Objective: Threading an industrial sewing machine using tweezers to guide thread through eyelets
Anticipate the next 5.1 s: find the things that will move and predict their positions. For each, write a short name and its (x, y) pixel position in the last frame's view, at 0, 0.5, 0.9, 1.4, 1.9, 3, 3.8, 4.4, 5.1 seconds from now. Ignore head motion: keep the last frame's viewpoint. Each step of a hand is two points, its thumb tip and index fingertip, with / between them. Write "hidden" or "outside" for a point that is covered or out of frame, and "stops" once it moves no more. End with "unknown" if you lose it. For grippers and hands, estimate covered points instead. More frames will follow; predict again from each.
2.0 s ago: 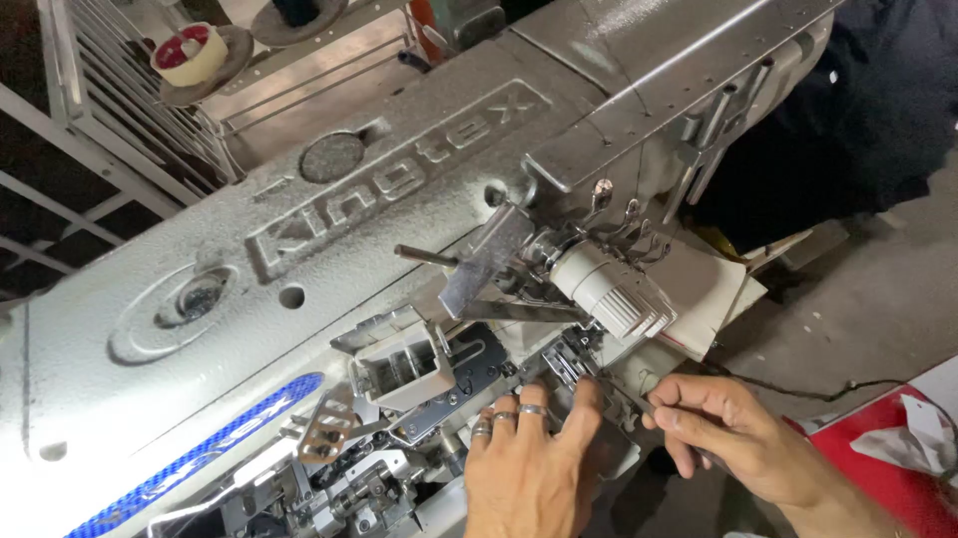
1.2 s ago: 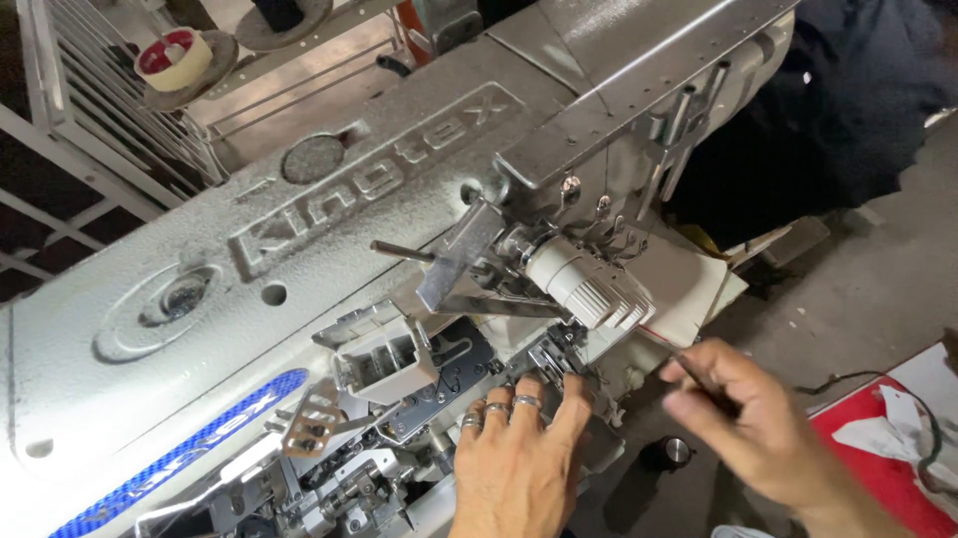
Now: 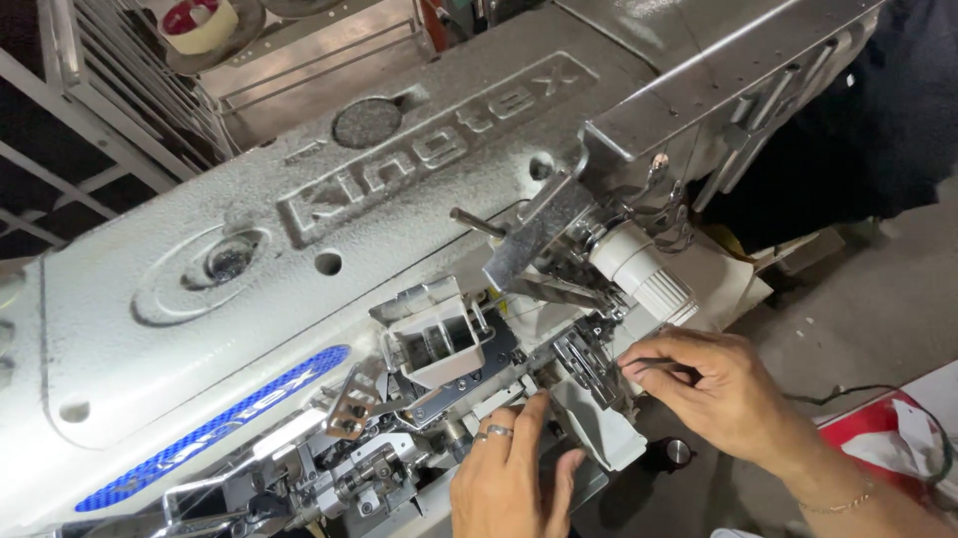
metal tweezers: (656, 365) (646, 366) (647, 369) (646, 367) (645, 368) (643, 372) (639, 375) (648, 370) (665, 367)
left hand: (579, 446)/(544, 396) (575, 444)/(540, 388) (577, 444)/(543, 386) (577, 446)/(542, 385) (577, 446)/(542, 386) (577, 449)/(543, 386) (577, 410)/(567, 391) (549, 415)/(551, 440) (498, 510)/(489, 527)
right hand: (632, 370)/(625, 362) (628, 373)/(615, 359) (627, 374)/(616, 358) (626, 373)/(615, 355) (626, 376)/(616, 356) (622, 377)/(613, 362) (624, 380)/(608, 368) (635, 384)/(616, 350) (641, 388)/(631, 364)

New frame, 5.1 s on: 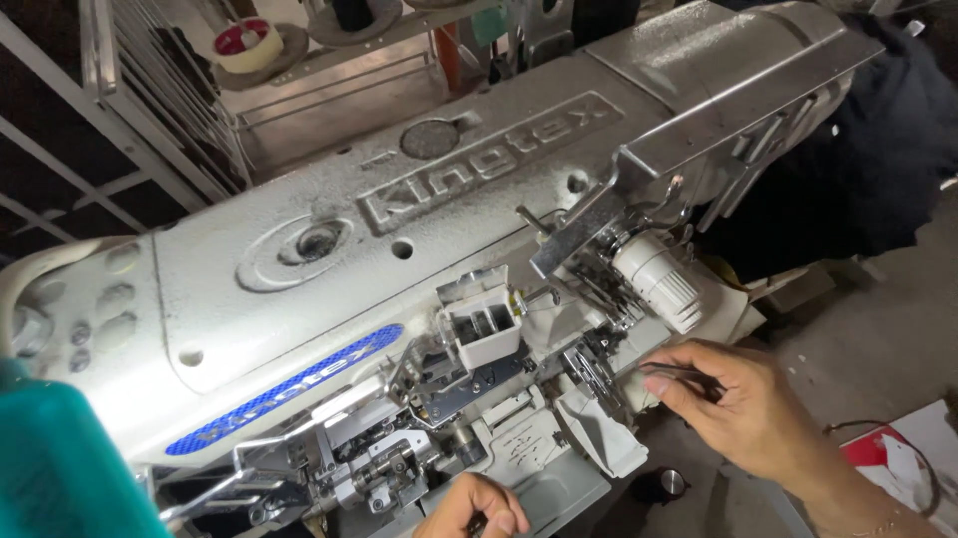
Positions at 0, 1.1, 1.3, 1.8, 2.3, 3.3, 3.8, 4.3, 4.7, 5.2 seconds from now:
metal tweezers: (674, 374) (586, 492) (601, 472) (593, 372) (587, 372) (594, 351) (597, 379) (580, 364) (591, 371) (590, 392)
left hand: (511, 508)/(502, 525) (523, 475)/(511, 478) (548, 491)/(541, 448) (536, 510)/(523, 509) (537, 512)/(524, 505) (538, 509)/(525, 508) (544, 507)/(526, 512) (536, 501)/(523, 512) (528, 489)/(529, 509) (556, 505)/(555, 505)
right hand: (650, 393)/(642, 370) (591, 522)/(582, 528) (611, 492)/(590, 492) (619, 396)/(592, 377) (614, 397)/(586, 389) (655, 383)/(592, 365) (638, 400)/(594, 383) (619, 378)/(586, 365) (621, 384)/(600, 374) (637, 409)/(602, 401)

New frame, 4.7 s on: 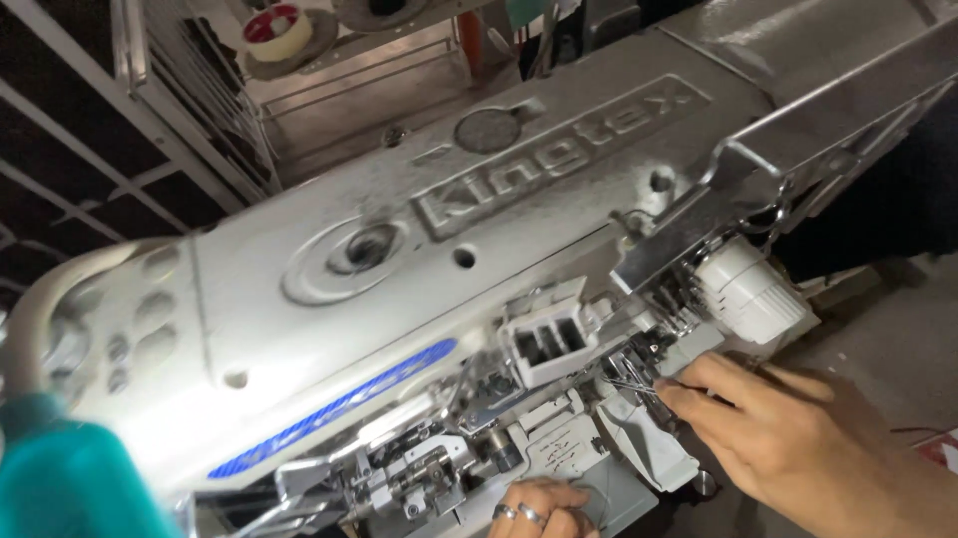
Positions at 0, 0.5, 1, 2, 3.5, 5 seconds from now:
metal tweezers: (653, 389) (645, 408) (625, 392) outside outside (631, 458)
left hand: (577, 508)/(579, 528) (588, 513)/(586, 511) (570, 515)/(591, 513) (573, 499)/(572, 505) outside (583, 425)/(593, 438)
right hand: (686, 404)/(663, 392) (696, 428)/(657, 417) (688, 412)/(634, 392) outside/(621, 534) outside (645, 479)/(636, 485)

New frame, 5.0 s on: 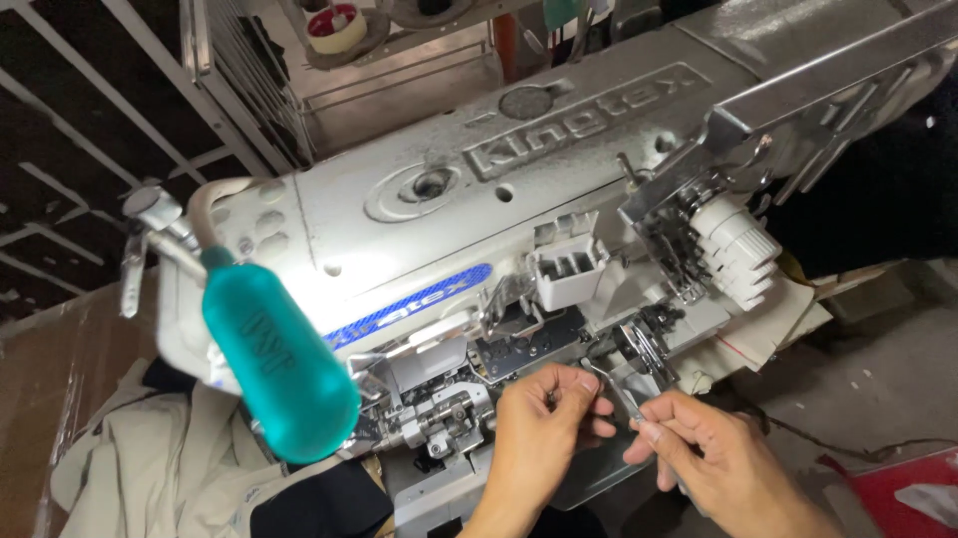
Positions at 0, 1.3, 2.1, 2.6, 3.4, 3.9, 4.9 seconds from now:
metal tweezers: (635, 412) (636, 410) (630, 390) (635, 390) (634, 407) stops
left hand: (592, 377)/(600, 390) (574, 467)/(577, 439) (595, 353)/(588, 357) (597, 352)/(595, 353) (619, 385)/(610, 372) (600, 372)/(606, 379) (590, 363)/(599, 374)
right hand: (646, 430)/(639, 437) (625, 378)/(615, 382) (639, 404)/(633, 415) (646, 409)/(634, 415) (641, 417)/(626, 421) (642, 419)/(629, 421) (645, 421)/(630, 429)

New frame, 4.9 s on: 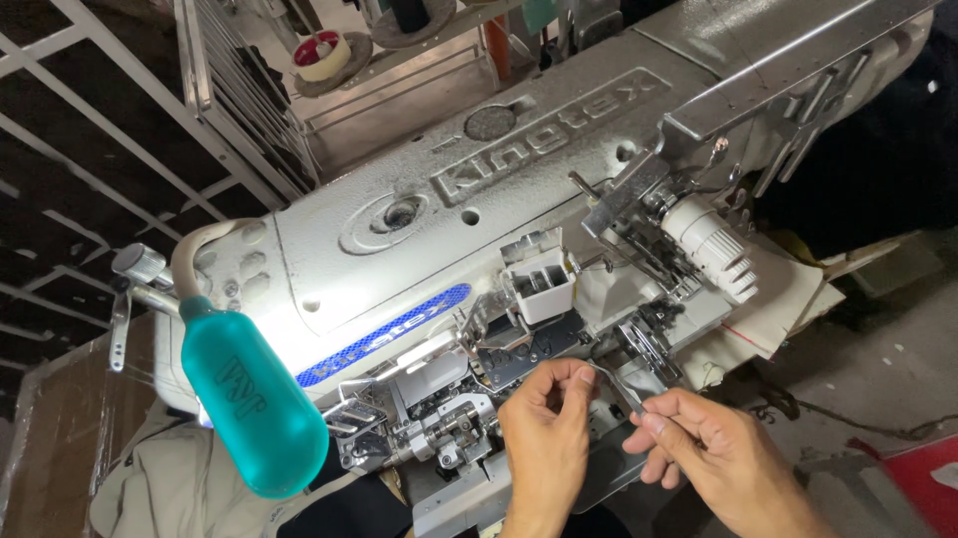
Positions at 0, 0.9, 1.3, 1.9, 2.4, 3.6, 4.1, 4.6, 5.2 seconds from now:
metal tweezers: (636, 407) (649, 438) (646, 476) (640, 477) (649, 447) (663, 396) (663, 396) (661, 400) (669, 411)
left hand: (584, 369)/(595, 379) (576, 395)/(586, 406) (576, 409)/(585, 418) (578, 411)/(587, 421) (576, 438)/(574, 414) unknown
right hand: (646, 423)/(633, 432) (651, 445)/(640, 449) (643, 472)/(640, 484) (635, 471)/(631, 483) (642, 436)/(637, 448) (649, 364)/(640, 372) (651, 370)/(642, 373) (655, 374)/(645, 383) (657, 383)/(649, 394)

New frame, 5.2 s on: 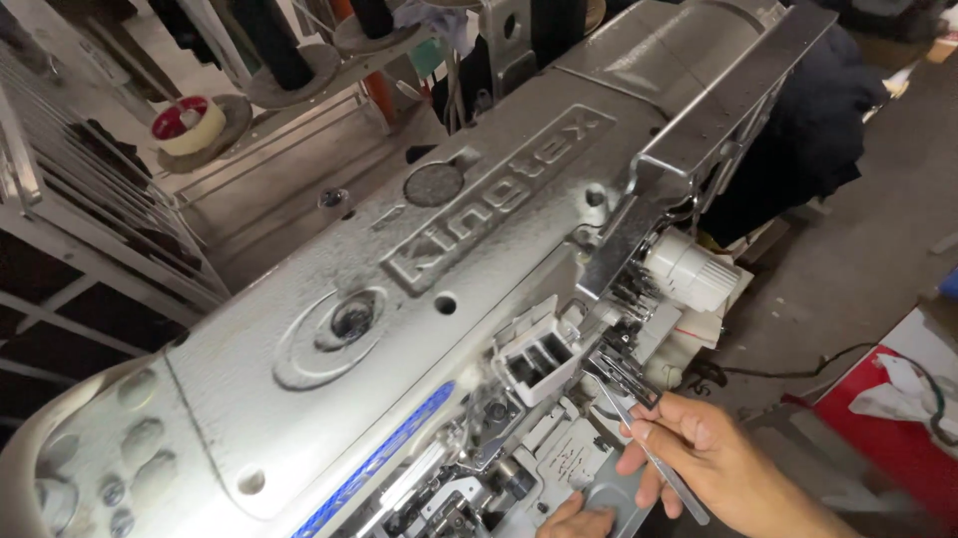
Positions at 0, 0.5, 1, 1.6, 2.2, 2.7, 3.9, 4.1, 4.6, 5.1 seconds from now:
metal tweezers: (653, 456) (662, 451) (662, 457) (653, 451) (667, 453) (664, 451) (634, 423) (633, 425) (635, 425) (640, 414)

